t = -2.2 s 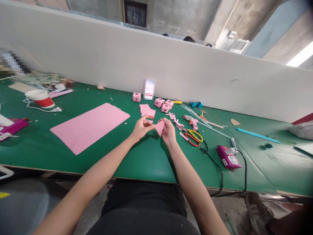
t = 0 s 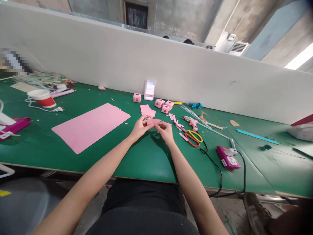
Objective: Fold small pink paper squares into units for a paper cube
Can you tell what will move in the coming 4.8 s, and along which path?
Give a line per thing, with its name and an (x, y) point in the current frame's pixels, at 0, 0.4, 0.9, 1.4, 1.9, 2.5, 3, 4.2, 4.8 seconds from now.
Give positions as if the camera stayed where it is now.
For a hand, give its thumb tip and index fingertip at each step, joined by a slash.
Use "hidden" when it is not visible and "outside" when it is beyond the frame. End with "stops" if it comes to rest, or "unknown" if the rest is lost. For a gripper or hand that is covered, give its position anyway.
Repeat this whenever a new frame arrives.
left hand: (155, 125)/(150, 118) (153, 130)/(154, 120) (152, 129)/(153, 121) (151, 128)/(152, 119) (148, 125)/(148, 117) (145, 123)/(146, 117) (152, 125)/(150, 116) (150, 116)/(147, 116) (148, 116)/(144, 115)
right hand: (153, 125)/(156, 126) (155, 130)/(155, 129) (162, 125)/(162, 125) (154, 125)/(155, 126) (156, 122)/(157, 125) (160, 120)/(160, 122) (153, 125)/(154, 126) (155, 124)/(155, 127) (154, 122)/(153, 124)

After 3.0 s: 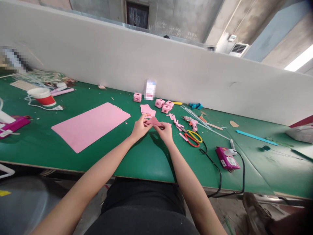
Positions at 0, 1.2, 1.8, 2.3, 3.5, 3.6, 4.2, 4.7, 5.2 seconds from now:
left hand: (152, 125)/(150, 116) (150, 116)/(147, 116) (148, 116)/(144, 115) (149, 125)/(148, 114) (151, 119)/(146, 115) (151, 120)/(147, 116) (155, 120)/(153, 119) (156, 125)/(152, 118) (155, 125)/(151, 117)
right hand: (153, 125)/(154, 126) (155, 124)/(155, 127) (154, 122)/(153, 124) (155, 123)/(155, 129) (155, 125)/(156, 119) (152, 128)/(154, 120) (154, 125)/(154, 125) stops

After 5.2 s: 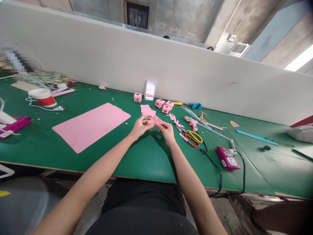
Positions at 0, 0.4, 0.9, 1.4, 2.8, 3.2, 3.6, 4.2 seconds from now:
left hand: (155, 125)/(151, 118) (155, 125)/(151, 118) (156, 127)/(152, 119) (156, 126)/(151, 118) (149, 119)/(143, 112) (150, 119)/(146, 113) (151, 120)/(147, 115) (156, 129)/(154, 117)
right hand: (155, 123)/(156, 126) (156, 123)/(157, 125) (159, 122)/(159, 124) (158, 122)/(158, 123) (156, 123)/(158, 127) (161, 119)/(157, 122) (155, 126)/(155, 122) (156, 126)/(157, 123)

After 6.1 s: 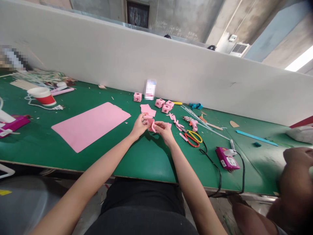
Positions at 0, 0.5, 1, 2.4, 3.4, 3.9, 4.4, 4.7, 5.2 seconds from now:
small pink paper square: (151, 124) (159, 121) (158, 121) (155, 122) (155, 123) (155, 122) stops
right hand: (153, 125)/(153, 124) (159, 122)/(158, 122) (158, 122)/(159, 125) (157, 122)/(160, 127) (156, 122)/(157, 127) stops

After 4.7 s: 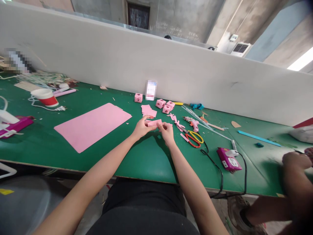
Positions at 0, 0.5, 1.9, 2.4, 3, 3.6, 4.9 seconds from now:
small pink paper square: (155, 123) (153, 122) (157, 124) (159, 127) (159, 127) (158, 129) (157, 125)
right hand: (157, 122)/(158, 128) (156, 123)/(156, 127) (158, 122)/(157, 126) (158, 122)/(157, 123) (158, 123)/(157, 124) (159, 122)/(158, 124) (165, 123)/(164, 125)

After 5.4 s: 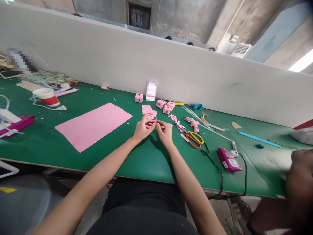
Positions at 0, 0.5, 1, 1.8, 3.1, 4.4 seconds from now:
right hand: (157, 123)/(155, 122) (158, 125)/(154, 125) (157, 126)/(156, 127) (161, 125)/(160, 126) (159, 122)/(157, 122) (158, 122)/(155, 125)

